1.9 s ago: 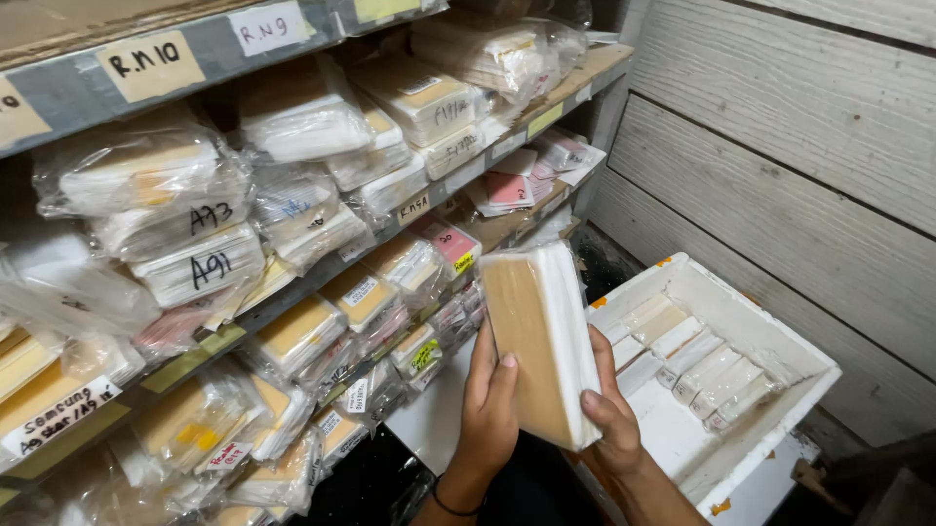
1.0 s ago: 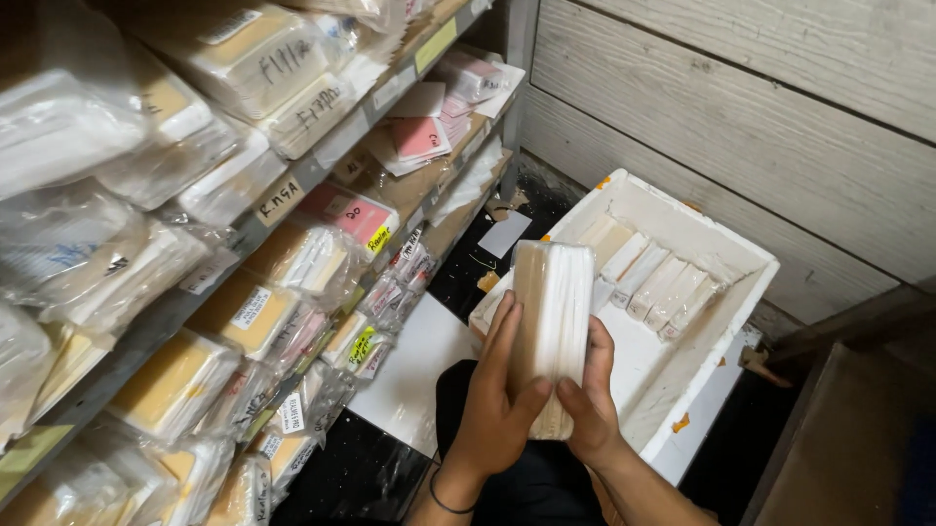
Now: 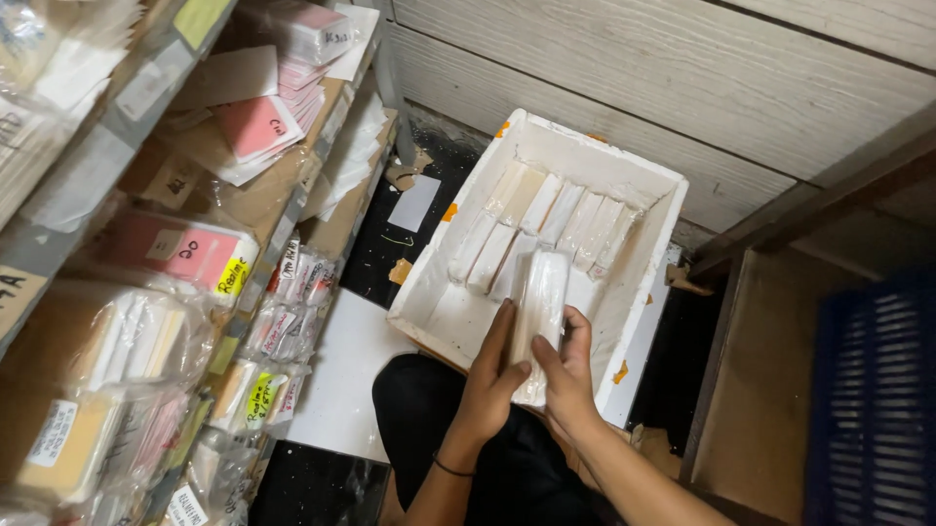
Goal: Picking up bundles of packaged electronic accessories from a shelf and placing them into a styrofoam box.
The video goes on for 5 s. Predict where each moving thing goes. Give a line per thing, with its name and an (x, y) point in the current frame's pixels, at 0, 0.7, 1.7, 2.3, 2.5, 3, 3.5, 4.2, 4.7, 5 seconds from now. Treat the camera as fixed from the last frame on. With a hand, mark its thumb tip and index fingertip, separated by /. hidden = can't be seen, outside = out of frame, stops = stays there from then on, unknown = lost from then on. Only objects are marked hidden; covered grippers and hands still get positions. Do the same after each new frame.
wrapped tan and white bundle: (538, 324) (557, 300) (550, 269) (537, 271) (539, 271) (539, 277) (522, 276) stops
left hand: (523, 373)/(511, 308) (539, 332)/(531, 307) (527, 316)/(523, 290) (523, 337)/(517, 312) (520, 339)/(516, 314) (523, 309)/(521, 280) (482, 328)/(472, 296) (410, 317)/(388, 282) (281, 326)/(221, 276) outside
right hand: (538, 347)/(558, 306) (552, 310)/(570, 304) (544, 278)/(558, 273) (538, 274)/(552, 273) (540, 270)/(551, 272) (535, 277)/(549, 283) (543, 280)/(554, 284) (457, 306)/(460, 288) (355, 303)/(350, 258) (205, 312)/(179, 225)

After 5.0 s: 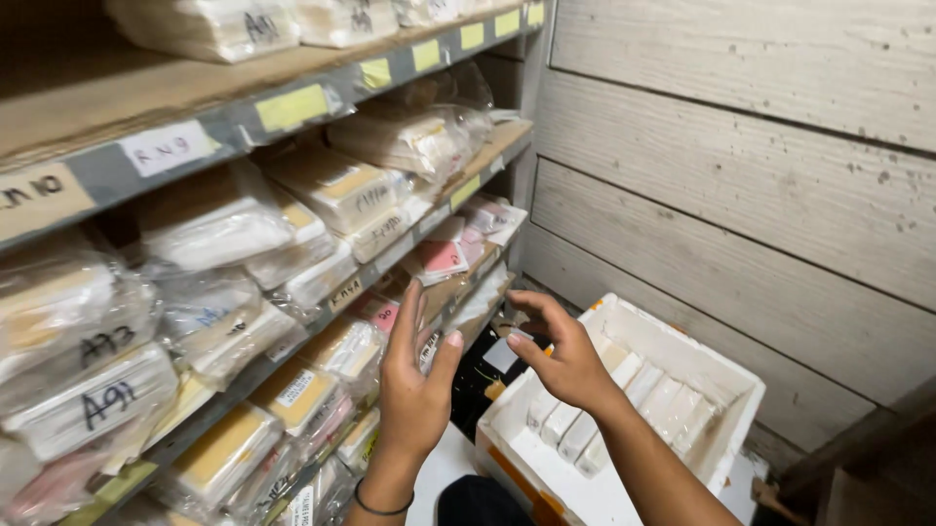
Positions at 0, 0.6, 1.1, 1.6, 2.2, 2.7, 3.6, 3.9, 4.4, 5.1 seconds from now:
wrapped yellow and white bundle marked A91: (205, 25) (205, 25) (205, 25) (205, 25) (185, 15) (199, 18) (169, 47) (167, 53) (165, 83) (219, 204)
left hand: (455, 342)/(419, 287) (339, 313)/(280, 238) (216, 151)/(119, 55) outside outside outside outside (47, 5)/(27, 21) (75, 108)/(49, 98) (120, 316)/outside
right hand: (513, 340)/(512, 298) (437, 290)/(427, 233) (334, 144)/(329, 73) outside outside outside outside outside (187, 62)/(209, 46) (225, 307)/(248, 188)

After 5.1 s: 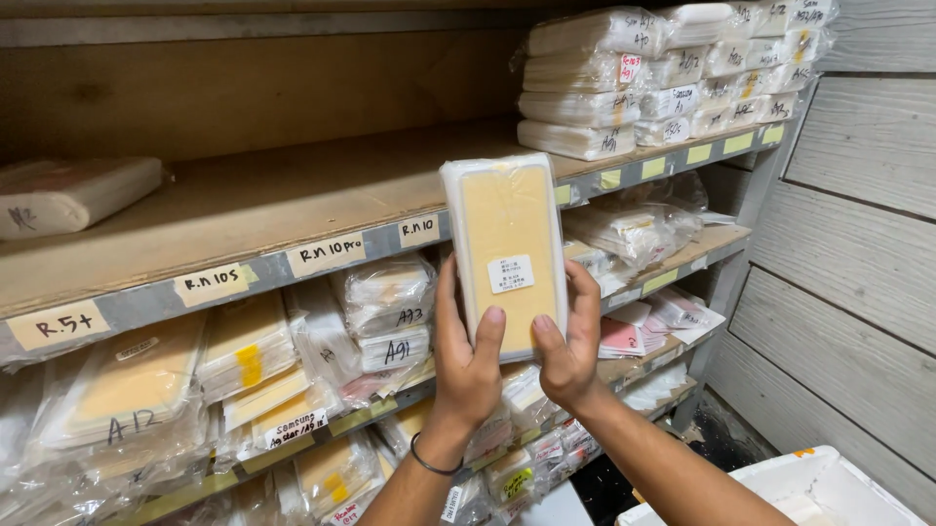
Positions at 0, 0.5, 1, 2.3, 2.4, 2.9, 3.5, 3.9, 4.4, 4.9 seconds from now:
wrapped yellow and white bundle marked A91: (506, 257) (493, 283) (468, 334) (483, 359) (483, 357) (508, 334) (557, 387) (594, 391) (612, 388) (639, 420)
left hand: (504, 307)/(460, 253) (485, 333)/(438, 279) (483, 384)/(422, 292) (492, 398)/(459, 304) (492, 395)/(457, 304) (528, 397)/(500, 315) (569, 445)/(533, 347) (555, 423)/(563, 372) (579, 418)/(558, 368) (582, 422)/(608, 405)
right hand: (542, 319)/(566, 254) (518, 356)/(555, 299) (516, 399)/(528, 299) (514, 402)/(519, 320) (515, 399)/(519, 320) (530, 388)/(559, 316) (611, 423)/(599, 350) (642, 414)/(625, 361) (634, 424)/(666, 371) (680, 448)/(662, 381)

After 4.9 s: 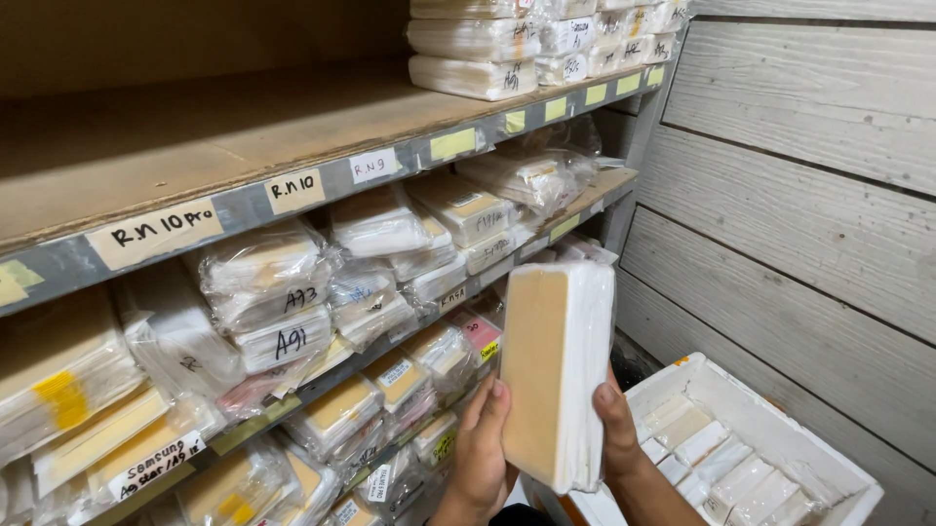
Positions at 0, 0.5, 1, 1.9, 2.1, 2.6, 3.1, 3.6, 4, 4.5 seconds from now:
wrapped yellow and white bundle marked A91: (557, 374) (622, 385) (689, 382) (771, 403) (775, 424) (774, 473) (766, 495) (758, 513) (738, 523) (711, 520)
left hand: (503, 387)/(526, 363) (579, 398)/(567, 358) (679, 459)/(627, 360) (751, 464)/(718, 402) (751, 472)/(729, 422) (745, 511)/(727, 476) (752, 520)/(724, 493) (733, 524)/(718, 511) outside outside
right hand: (597, 395)/(575, 331) (641, 419)/(642, 343) (695, 417)/(701, 361) (770, 441)/(776, 403) (777, 456)/(781, 433) (772, 504)/(774, 489) (770, 524)/(770, 519) (754, 525)/outside outside (712, 521)/outside

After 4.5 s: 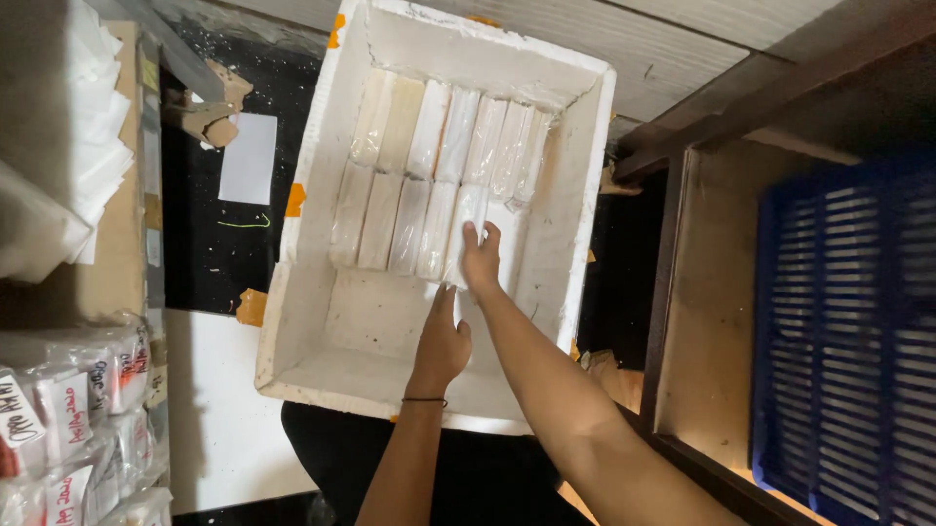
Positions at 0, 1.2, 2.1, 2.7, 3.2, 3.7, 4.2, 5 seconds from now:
wrapped yellow and white bundle marked A91: (467, 235) (458, 256) (458, 256) (458, 256) (458, 256) hidden hidden hidden
left hand: (460, 323)/(452, 288) (443, 318)/(426, 289) (383, 378)/(340, 336) outside unknown
right hand: (468, 223)/(485, 223) (477, 233)/(493, 235) (471, 327)/(477, 293) (404, 471)/(399, 386) unknown

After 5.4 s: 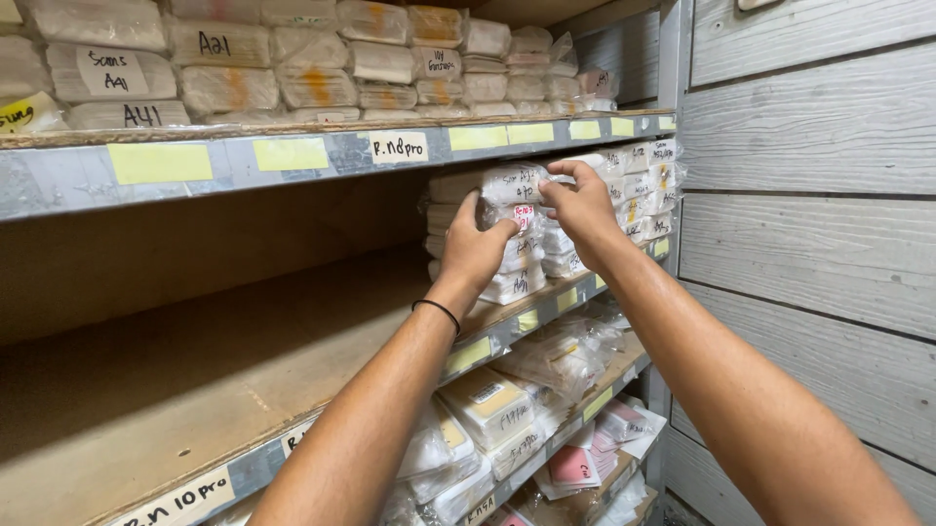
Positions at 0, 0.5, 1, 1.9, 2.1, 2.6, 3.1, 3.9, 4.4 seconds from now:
tan packets in loose clear bag: (496, 184) (510, 181) (508, 191) (536, 333) (541, 465) outside outside outside outside
left hand: (519, 224)/(481, 192) (506, 213)/(477, 186) (460, 186)/(455, 184) (528, 388)/(475, 323) (536, 508)/(482, 421) outside outside outside outside
right hand: (544, 182)/(550, 169) (551, 175)/(556, 159) (554, 162)/(557, 168) (568, 381)/(592, 334) (569, 516)/(591, 444) outside outside outside outside

